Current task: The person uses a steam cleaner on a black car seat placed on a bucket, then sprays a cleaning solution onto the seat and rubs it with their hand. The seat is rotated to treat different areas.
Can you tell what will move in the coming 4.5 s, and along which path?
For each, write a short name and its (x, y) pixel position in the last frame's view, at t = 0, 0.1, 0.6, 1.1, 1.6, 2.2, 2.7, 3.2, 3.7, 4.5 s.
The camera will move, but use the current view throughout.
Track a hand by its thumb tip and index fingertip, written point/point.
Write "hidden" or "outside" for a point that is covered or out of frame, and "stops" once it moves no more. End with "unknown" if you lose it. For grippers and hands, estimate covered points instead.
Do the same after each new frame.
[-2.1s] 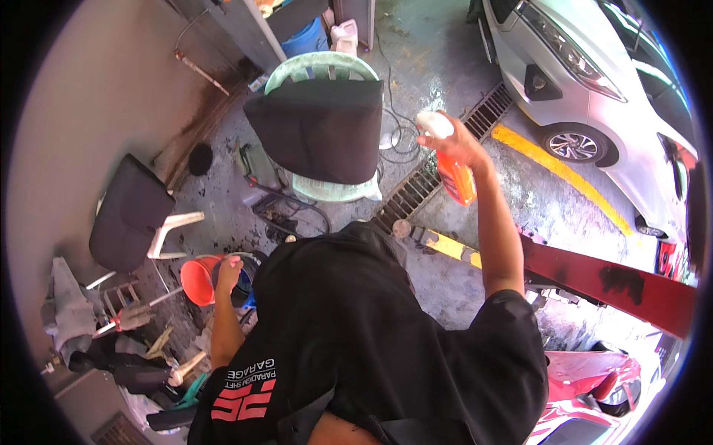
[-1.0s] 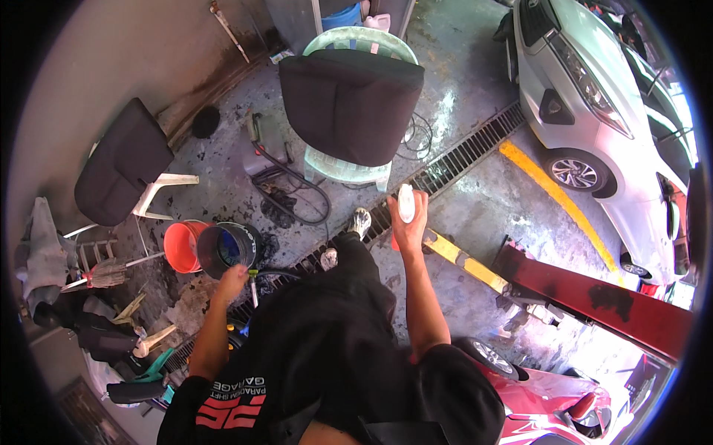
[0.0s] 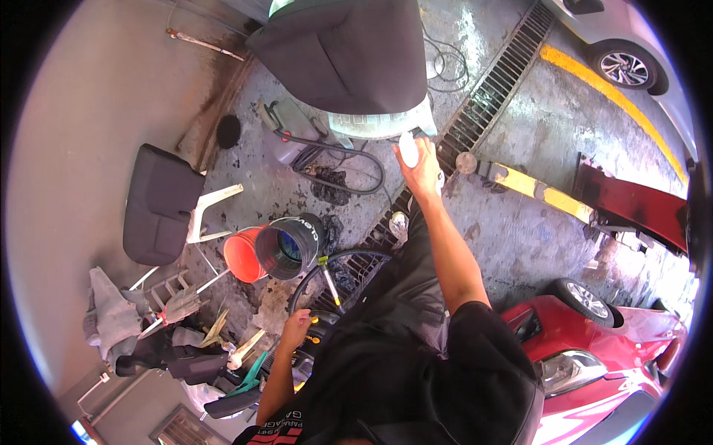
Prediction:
orange spray bottle with white trigger: (411, 158) (406, 158) (426, 153) (497, 79) (505, 62) (498, 80) (482, 101) (465, 131) (383, 169) (317, 200)
black car seat cushion: (348, 53) (348, 53) (348, 53) (348, 53) (348, 53) (348, 53) (348, 53) (348, 53) (348, 53) (374, 47)
left hand: (309, 319)/(308, 312) (311, 319)/(310, 312) (315, 316)/(313, 309) (324, 279)/(322, 270) (366, 260)/(363, 252) (375, 254)/(371, 245) (384, 253)/(380, 246) (410, 235)/(405, 224) (397, 157)/(365, 145) (323, 185)/(311, 182)
right hand: (395, 151)/(408, 144) (391, 153)/(404, 146) (405, 139)/(416, 131) (470, 45)/(468, 39) (480, 46)/(480, 42) (481, 77)/(478, 71) (471, 103)/(471, 98) (449, 133)/(456, 127) (375, 170)/(372, 147) (278, 47)/(270, 29)

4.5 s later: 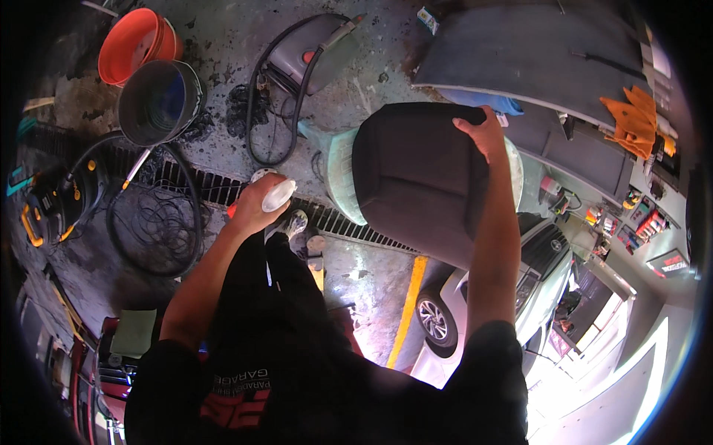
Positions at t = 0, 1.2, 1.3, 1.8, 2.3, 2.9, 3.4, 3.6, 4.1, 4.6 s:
orange spray bottle with white trigger: (267, 199) (323, 132) (318, 134) (304, 148) (312, 156) (360, 143) (320, 183) (293, 200) (350, 226) (369, 209)
black car seat cushion: (423, 178) (410, 181) (410, 182) (411, 180) (409, 176) (407, 177) (362, 200) (363, 214) (421, 179) (432, 176)
left hand: (288, 202)/(286, 183) (340, 133)/(351, 114) (339, 132)/(347, 113) (324, 147)/(330, 132) (322, 159)/(331, 135) (365, 140)/(384, 125) (334, 173)/(349, 153) (313, 182)/(324, 166) (361, 204)/(369, 190) (382, 209)/(389, 190)
right hand: (455, 121)/(477, 105) (433, 144)/(450, 99) (433, 143)/(450, 98) (428, 139)/(451, 97) (464, 170)/(496, 152) (434, 233)/(426, 220) (398, 256)/(389, 247) (412, 267)/(403, 258) (488, 191)/(477, 201) (495, 196)/(496, 197)

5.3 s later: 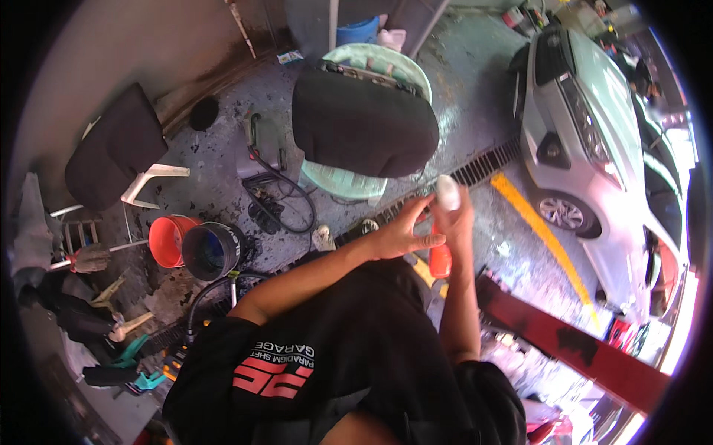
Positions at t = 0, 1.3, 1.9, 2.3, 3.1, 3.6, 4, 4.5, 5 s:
orange spray bottle with white trigger: (442, 228) (490, 194) (480, 210) (476, 217) (450, 219) (443, 240) (441, 267) (470, 247) (431, 211)
left hand: (437, 240)/(429, 191) (279, 294)/(270, 287) (271, 295)/(263, 286) (258, 284)/(251, 274) (320, 299)/(313, 290) (356, 347)/(348, 341) (428, 299)/(408, 283) (473, 244)/(460, 229) (441, 199)/(436, 192)
right hand: (436, 204)/(445, 182) (490, 165)/(487, 154) (482, 180)/(479, 172) (476, 189)/(472, 180) (441, 212)/(449, 210) (428, 223)/(437, 214) (430, 278)/(435, 254) (481, 267)/(478, 232) (506, 251)/(503, 242)

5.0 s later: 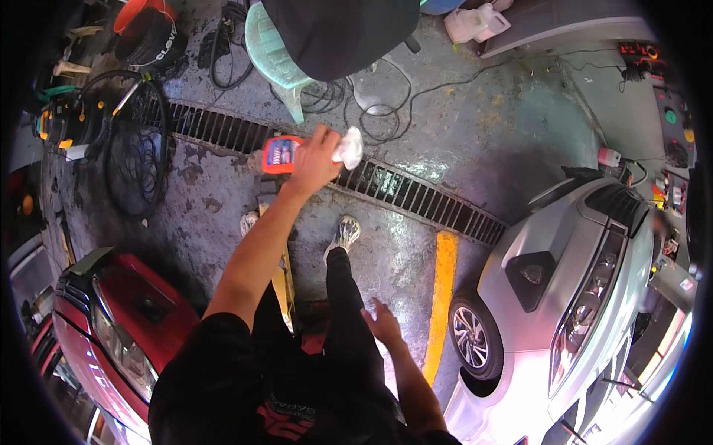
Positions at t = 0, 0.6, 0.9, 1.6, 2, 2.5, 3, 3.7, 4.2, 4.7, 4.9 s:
orange spray bottle with white trigger: (305, 154) (299, 145) (285, 140) (320, 145) (298, 137) (267, 168) (164, 165) (130, 28) hidden outside outside
left hand: (336, 155)/(336, 136) (304, 153)/(308, 127) (289, 149)/(287, 130) (328, 156)/(328, 134) (306, 155)/(311, 116) (265, 183)/(270, 150) (181, 165)/(188, 110) outside unknown
right hand: (362, 310)/(374, 298) (348, 319)/(355, 312) (345, 319)/(351, 311) (360, 306)/(366, 300) (355, 304)/(362, 299) (334, 286)/(343, 281) (343, 332)/(350, 331) (398, 211)/(401, 210) (319, 263)/(327, 265) (305, 295)/(315, 294) (308, 297)/(322, 296)

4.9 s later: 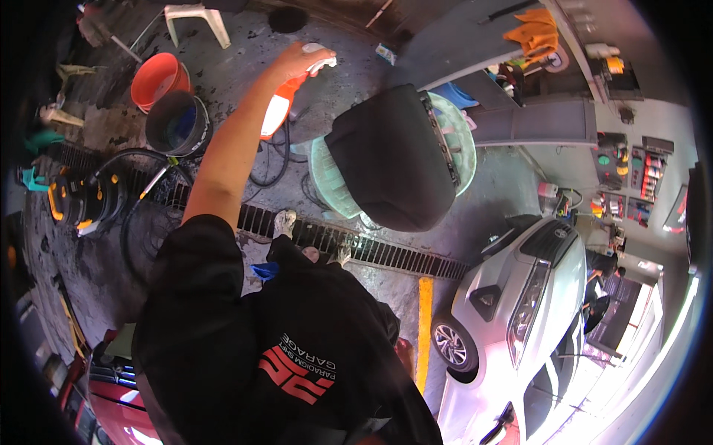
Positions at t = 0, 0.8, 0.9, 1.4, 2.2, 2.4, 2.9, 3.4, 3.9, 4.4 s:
orange spray bottle with white trigger: (285, 96) (262, 129) (263, 131) (260, 155) (277, 163) (292, 137) (339, 79) (382, 124) (318, 221) (295, 263)
left hand: (332, 51)/(327, 57) (294, 89)/(290, 96) (294, 97)/(289, 103) (296, 127)/(289, 134) (313, 135)/(309, 135) (345, 99)/(335, 101) (423, 64)/(407, 67) (457, 123)/(441, 120) (347, 168)/(340, 163) (297, 220)/(290, 216)
right hand: (393, 338)/(395, 336) (399, 338)/(402, 335) (399, 338)/(402, 335) (396, 333)/(400, 332) (387, 326)/(389, 324) (386, 319)/(388, 317) (381, 317)/(383, 316) (384, 319)/(384, 319) (423, 307)/(422, 307) (454, 295)/(453, 293)

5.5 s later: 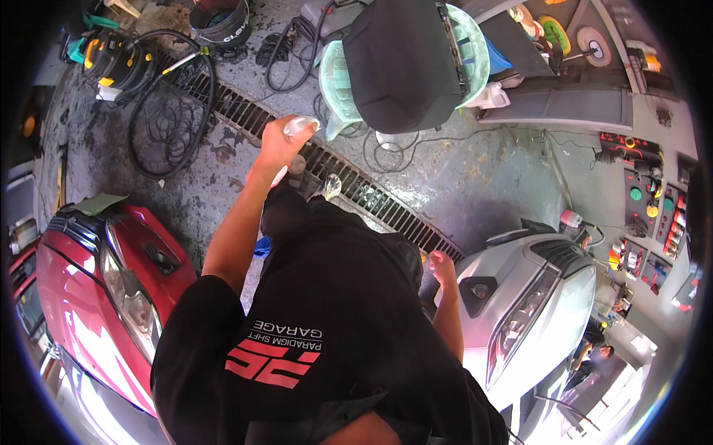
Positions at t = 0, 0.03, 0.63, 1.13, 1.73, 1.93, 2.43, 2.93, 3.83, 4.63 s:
orange spray bottle with white trigger: (285, 149) (285, 151) (418, 166) (469, 217) (457, 213) (456, 212) (429, 221) (411, 221) (428, 207) (461, 207)
left hand: (316, 125)/(306, 125) (315, 127)/(304, 127) (436, 190)/(427, 140) (345, 153)/(347, 135) (221, 164)/(215, 161) (227, 153)/(222, 150) (230, 148)/(226, 143) (234, 141)/(229, 135) (238, 150)/(232, 149) (222, 112)/(220, 114)
right hand: (430, 253)/(431, 251) (430, 254)/(431, 252) (400, 177)/(430, 150) (469, 191)/(473, 180) (467, 181)/(469, 176) (466, 181)/(466, 175) (435, 195)/(437, 190) (412, 196)/(416, 193) (433, 173)/(440, 173) (505, 160)/(512, 163)

